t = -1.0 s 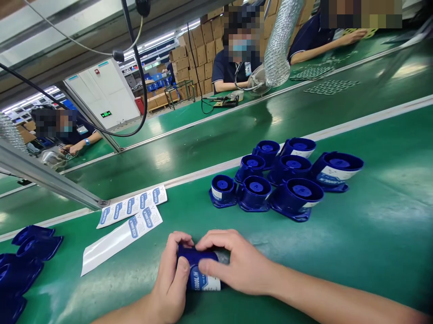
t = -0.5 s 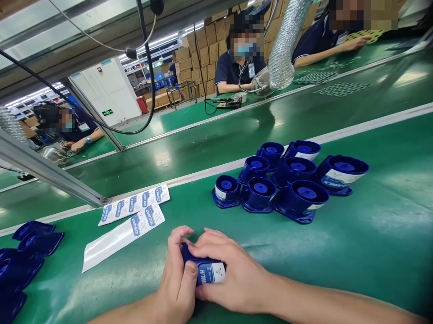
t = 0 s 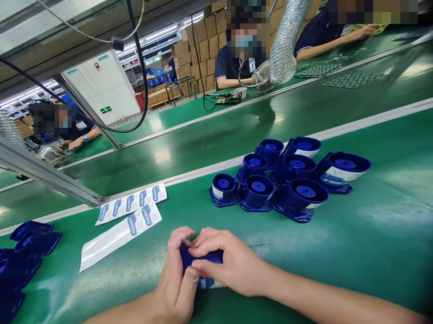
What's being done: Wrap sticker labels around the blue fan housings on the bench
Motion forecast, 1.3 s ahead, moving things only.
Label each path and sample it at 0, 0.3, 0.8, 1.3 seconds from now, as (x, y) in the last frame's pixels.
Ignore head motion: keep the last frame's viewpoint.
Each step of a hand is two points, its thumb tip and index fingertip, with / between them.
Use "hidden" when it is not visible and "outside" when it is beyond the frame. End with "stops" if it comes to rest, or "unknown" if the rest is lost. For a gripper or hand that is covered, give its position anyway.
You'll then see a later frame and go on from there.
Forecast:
blue fan housing with label: (202, 268) (204, 268) (201, 266) (199, 253)
left hand: (189, 265)/(189, 235) (190, 263)/(187, 232) (169, 247)/(177, 218) (185, 252)/(188, 230)
right hand: (191, 269)/(188, 263) (208, 268)/(197, 249) (208, 253)/(190, 234) (212, 259)/(190, 217)

